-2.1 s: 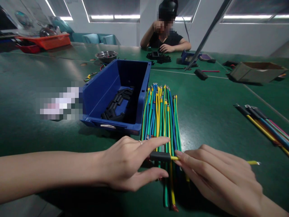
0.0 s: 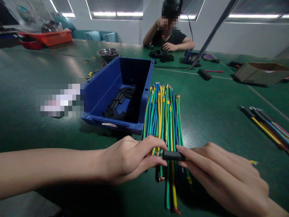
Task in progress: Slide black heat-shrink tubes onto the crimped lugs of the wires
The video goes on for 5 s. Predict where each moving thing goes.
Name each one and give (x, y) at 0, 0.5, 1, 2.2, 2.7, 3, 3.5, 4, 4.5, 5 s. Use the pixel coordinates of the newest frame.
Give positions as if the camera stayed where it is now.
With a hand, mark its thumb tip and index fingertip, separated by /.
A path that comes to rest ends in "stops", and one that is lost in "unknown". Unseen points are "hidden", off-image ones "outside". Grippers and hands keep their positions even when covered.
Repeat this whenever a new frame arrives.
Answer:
yellow-green wire with ring lug: (208, 159) (207, 163) (207, 163) (212, 159) (215, 158) (215, 158) (214, 158) (215, 158) (214, 160) (213, 160)
black heat-shrink tube: (173, 156) (175, 161) (176, 161) (177, 156) (175, 153) (174, 152) (173, 152) (173, 152) (173, 155) (173, 154)
left hand: (165, 165)/(165, 149) (164, 174)/(167, 158) (164, 175)/(162, 161) (164, 161)/(161, 155) (160, 157)/(162, 149) (160, 155)/(163, 145) (158, 151)/(163, 146) (157, 152)/(163, 147) (157, 153)/(164, 148) (158, 154)/(165, 149)
right hand: (187, 157)/(178, 147) (189, 163)/(178, 152) (191, 164)/(181, 154) (199, 159)/(186, 152) (197, 158)/(187, 153) (195, 155)/(186, 151) (194, 157)/(186, 150) (194, 153)/(184, 148) (200, 159)/(183, 154) (199, 161)/(181, 154)

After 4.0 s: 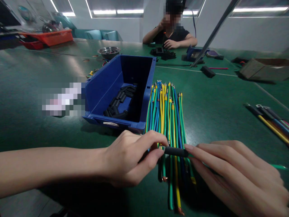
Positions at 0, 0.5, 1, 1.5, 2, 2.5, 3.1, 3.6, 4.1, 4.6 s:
yellow-green wire with ring lug: (221, 159) (220, 160) (219, 160) (219, 160) (219, 159) (219, 159) (221, 164) (221, 169) (220, 162) (222, 162)
black heat-shrink tube: (176, 152) (176, 154) (176, 154) (176, 153) (176, 153) (176, 152) (174, 155) (174, 157) stops
left hand: (160, 151)/(166, 146) (160, 152)/(167, 147) (160, 153)/(168, 149) (161, 153)/(166, 148) (162, 152)/(165, 147) (160, 151)/(164, 148) (170, 165)/(159, 156) (172, 169)/(166, 154) (167, 164)/(167, 157) (167, 163)/(169, 158)
right hand: (198, 153)/(187, 148) (204, 159)/(187, 154) (203, 160)/(185, 154) (201, 155)/(187, 153) (200, 156)/(187, 150) (201, 161)/(185, 155) (207, 169)/(183, 157) (211, 171)/(186, 160) (191, 163)/(183, 152) (196, 162)/(184, 157)

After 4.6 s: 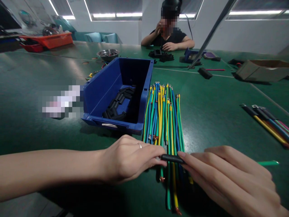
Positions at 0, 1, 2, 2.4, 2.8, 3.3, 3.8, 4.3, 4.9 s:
yellow-green wire with ring lug: (217, 162) (212, 162) (212, 163) (212, 163) (211, 162) (210, 163) (218, 161) (218, 158) (215, 156)
black heat-shrink tube: (173, 159) (174, 156) (174, 157) (175, 160) (175, 161) (177, 162) (177, 158) (176, 151) (174, 153)
left hand: (164, 163)/(167, 159) (162, 164)/(165, 152) (164, 165)/(165, 154) (165, 165)/(165, 153) (166, 169)/(165, 156) (163, 165)/(164, 160) (158, 154)/(163, 155) (162, 162)/(163, 146) (164, 161)/(164, 145)
right hand: (192, 162)/(181, 157) (191, 156)/(185, 156) (186, 158)/(181, 150) (186, 160)/(182, 153) (186, 161)/(181, 153) (200, 159)/(186, 155) (200, 160)/(186, 154) (198, 153)/(187, 147) (194, 158)/(181, 150)

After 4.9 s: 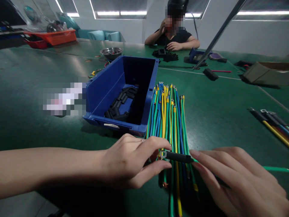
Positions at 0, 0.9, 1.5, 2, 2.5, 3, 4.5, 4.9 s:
yellow-green wire with ring lug: (225, 165) (223, 163) (223, 164) (224, 165) (219, 151) (217, 160) (220, 161) (219, 164)
black heat-shrink tube: (179, 157) (177, 158) (177, 157) (179, 154) (185, 121) (188, 122) stops
left hand: (168, 166)/(169, 149) (169, 165)/(167, 152) (167, 164)/(167, 152) (156, 156)/(164, 154) (158, 157)/(163, 157) (166, 176)/(164, 161) (171, 193)/(164, 163) (170, 190)/(164, 163)
right hand: (200, 164)/(186, 154) (200, 160)/(189, 156) (199, 160)/(190, 155) (200, 159)/(191, 152) (208, 147)/(198, 138) (201, 149)/(192, 141) (201, 145)/(204, 145) (200, 143)/(203, 142)

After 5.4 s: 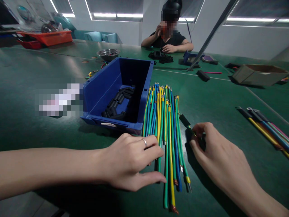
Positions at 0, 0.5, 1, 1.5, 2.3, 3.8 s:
yellow-green wire with ring lug: (210, 157) (212, 160) (212, 162) (211, 162) (210, 162) (227, 157)
black heat-shrink tube: (185, 121) (185, 121) (185, 121) (184, 121) (184, 121) (192, 117)
left hand: (165, 182)/(159, 159) (165, 182)/(160, 159) (162, 174)/(160, 159) (162, 175)/(160, 160) (162, 175)/(160, 160) (161, 173)/(160, 160)
right hand: (192, 138)/(195, 133) (193, 135)/(194, 135) (191, 137)/(196, 137) (192, 136)/(196, 136) (193, 137)/(198, 138) (203, 130)/(206, 131)

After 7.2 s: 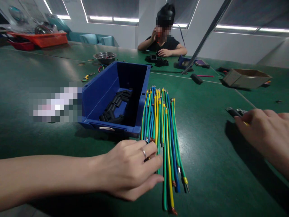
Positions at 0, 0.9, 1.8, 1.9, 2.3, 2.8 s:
yellow-green wire with ring lug: (262, 139) (254, 136) stops
left hand: (161, 178)/(156, 167) (165, 204)/(173, 144) (161, 184)/(174, 148) (162, 184)/(171, 142) (162, 185)/(167, 142) (162, 181)/(166, 144)
right hand: (229, 117)/(240, 122) (166, 208)/(160, 146) (167, 184)/(164, 149) (166, 184)/(163, 140) (167, 180)/(164, 138) (168, 180)/(163, 142)

